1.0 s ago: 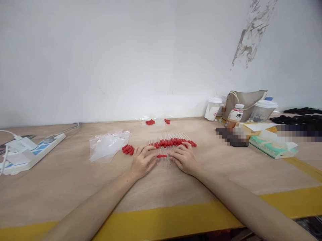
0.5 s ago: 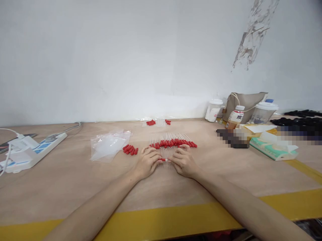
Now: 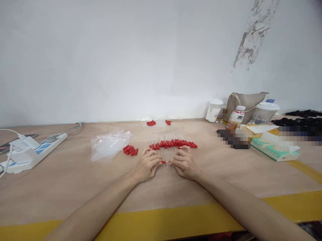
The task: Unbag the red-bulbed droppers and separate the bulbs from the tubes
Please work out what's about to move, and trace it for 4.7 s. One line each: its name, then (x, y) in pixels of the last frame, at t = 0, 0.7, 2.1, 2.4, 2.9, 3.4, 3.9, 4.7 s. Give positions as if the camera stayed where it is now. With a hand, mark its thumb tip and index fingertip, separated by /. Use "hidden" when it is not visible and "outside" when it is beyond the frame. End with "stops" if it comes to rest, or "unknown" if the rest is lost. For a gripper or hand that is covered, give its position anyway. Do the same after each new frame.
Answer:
red dropper bulb: (163, 162) (129, 141) hidden hidden hidden hidden hidden hidden
clear dropper tube: (170, 162) (180, 150) hidden hidden hidden hidden hidden hidden
red dropper bulb: hidden (150, 148) (148, 147) (145, 145) (160, 157) (161, 157) (162, 163) (125, 140)
clear dropper tube: hidden hidden (151, 141) (151, 140) (168, 161) (170, 158) (168, 163) (178, 147)
left hand: (161, 162)/(163, 164) (128, 143)/(130, 138) (151, 151)/(147, 151) (144, 146)/(143, 148) (154, 156)/(157, 156) (160, 162)/(162, 154) (162, 164)/(159, 165) (124, 141)/(126, 138)
right hand: (172, 162)/(171, 163) (183, 151)/(181, 151) (181, 148)/(179, 149) (181, 148)/(179, 148) (173, 158)/(169, 152) (172, 158)/(168, 157) (172, 162)/(170, 163) (182, 150)/(180, 149)

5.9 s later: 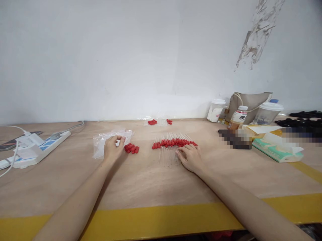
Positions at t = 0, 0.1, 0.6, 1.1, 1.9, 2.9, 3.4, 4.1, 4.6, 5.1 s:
red dropper bulb: (154, 146) (154, 146) (153, 145) (152, 144) (160, 158) (147, 150) (123, 142) (126, 146) hidden hidden
clear dropper tube: hidden hidden hidden (160, 138) (167, 159) (177, 148) (176, 149) hidden hidden hidden
red dropper bulb: hidden hidden hidden hidden (157, 146) (157, 146) (157, 146) (157, 146) (157, 144) (148, 141)
left hand: (126, 138)/(125, 141) (134, 140)/(133, 142) (154, 147)/(151, 148) (148, 148)/(150, 148) (161, 162)/(163, 156) (144, 150)/(147, 148) (122, 144)/(121, 141) (127, 140)/(128, 139) (157, 147)/(156, 147) (146, 146)/(148, 144)
right hand: (178, 151)/(178, 151) (178, 150)/(179, 151) (184, 146)/(182, 148) (180, 150)/(181, 140) (171, 160)/(168, 159) (182, 149)/(180, 149) (179, 150)/(177, 151) (175, 155)/(177, 151) (183, 147)/(182, 150) (181, 149)/(179, 145)

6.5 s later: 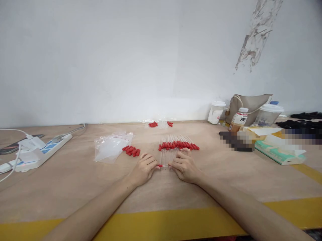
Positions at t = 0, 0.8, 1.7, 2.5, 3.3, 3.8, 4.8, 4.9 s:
red dropper bulb: (159, 165) (123, 141) (126, 147) hidden hidden hidden hidden hidden
clear dropper tube: (167, 166) (176, 150) hidden hidden hidden hidden hidden hidden
red dropper bulb: (160, 148) (160, 148) (160, 148) (158, 145) (157, 157) (158, 162) (157, 166) (143, 157)
clear dropper tube: hidden hidden hidden (161, 138) (167, 155) (166, 163) (165, 166) (176, 154)
left hand: (160, 166)/(158, 168) (121, 143)/(124, 139) (125, 142)/(125, 142) (157, 145)/(155, 150) (153, 160)/(154, 159) (158, 163)/(156, 163) (153, 166)/(152, 170) (144, 158)/(146, 160)
right hand: (171, 165)/(170, 166) (178, 151)/(177, 153) (170, 164)/(173, 155) (184, 148)/(183, 151) (171, 158)/(167, 153) (169, 164)/(167, 164) (172, 165)/(172, 168) (179, 157)/(178, 160)

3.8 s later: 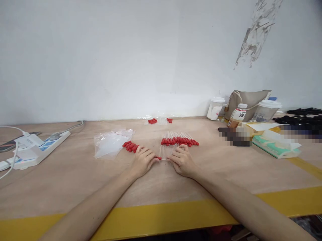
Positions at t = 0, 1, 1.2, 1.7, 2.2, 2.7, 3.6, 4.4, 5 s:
red dropper bulb: (158, 158) (158, 162) (144, 153) (124, 136) (129, 142) hidden hidden hidden hidden
clear dropper tube: (167, 159) (166, 162) (177, 150) (169, 150) hidden hidden hidden hidden hidden
red dropper bulb: hidden hidden hidden (162, 142) (162, 142) (162, 142) (163, 141) (158, 151) (160, 158)
clear dropper tube: hidden hidden hidden hidden hidden hidden hidden (165, 151) (166, 158)
left hand: (158, 159)/(157, 159) (154, 161)/(153, 166) (145, 154)/(146, 156) (123, 138)/(123, 135) (128, 142)/(128, 141) (162, 167)/(161, 149) (163, 161)/(161, 149) (160, 153)/(163, 149) (163, 161)/(161, 160)
right hand: (169, 159)/(167, 159) (172, 161)/(172, 163) (179, 152)/(178, 155) (171, 149)/(171, 151) (165, 154)/(167, 154) (164, 155)/(167, 153) (167, 140)/(167, 142) (167, 153)/(163, 145) (168, 158)/(166, 158)

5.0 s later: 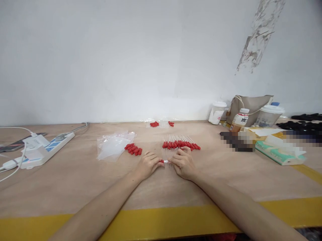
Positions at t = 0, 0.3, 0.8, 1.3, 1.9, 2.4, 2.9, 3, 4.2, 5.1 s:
red dropper bulb: (162, 161) (148, 155) (123, 138) (130, 145) (129, 145) hidden hidden hidden hidden hidden
clear dropper tube: (168, 161) (176, 154) (174, 151) hidden hidden hidden hidden hidden hidden hidden
red dropper bulb: hidden hidden (164, 145) (164, 145) (164, 145) (167, 144) (167, 140) (163, 139) (163, 162) (164, 164)
clear dropper tube: hidden hidden hidden hidden hidden hidden (171, 135) (168, 131) (170, 163) (169, 164)
left hand: (164, 164)/(162, 163) (152, 156)/(151, 158) (123, 140)/(124, 135) (132, 145)/(130, 145) (135, 143)/(135, 143) (169, 144)/(164, 144) (167, 141)/(165, 142) (163, 142)/(161, 142) (164, 163)/(162, 164) (161, 163)/(161, 168)
right hand: (169, 161)/(168, 161) (178, 154)/(175, 156) (179, 152)/(177, 152) (171, 161)/(173, 156) (171, 177)/(168, 156) (174, 166)/(171, 154) (181, 150)/(180, 149) (181, 149)/(180, 145) (170, 162)/(169, 164) (173, 163)/(172, 165)

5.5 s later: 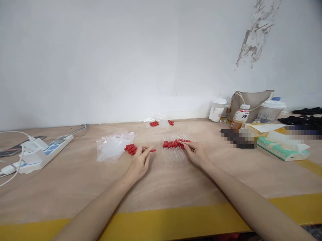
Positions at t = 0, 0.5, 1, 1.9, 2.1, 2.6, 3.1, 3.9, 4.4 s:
red dropper bulb: (152, 151) (129, 140) (131, 146) hidden hidden hidden hidden hidden hidden
clear dropper tube: (181, 143) (178, 151) hidden hidden hidden hidden hidden hidden hidden
red dropper bulb: hidden (165, 144) (165, 144) (165, 144) (165, 143) (159, 143) (159, 158) (160, 164) (140, 142)
clear dropper tube: hidden hidden hidden hidden hidden (165, 136) (168, 158) (167, 163) (173, 152)
left hand: (149, 154)/(154, 149) (129, 142)/(127, 140) (136, 147)/(135, 147) (163, 147)/(159, 148) (170, 142)/(163, 144) (159, 144)/(157, 146) (157, 160)/(157, 159) (161, 164)/(158, 168) (139, 146)/(142, 142)
right hand: (185, 146)/(181, 144) (180, 151)/(178, 151) (173, 157)/(175, 153) (188, 143)/(187, 149) (188, 143)/(187, 149) (185, 144)/(185, 143) (170, 160)/(166, 156) (172, 163)/(171, 165) (174, 151)/(173, 152)

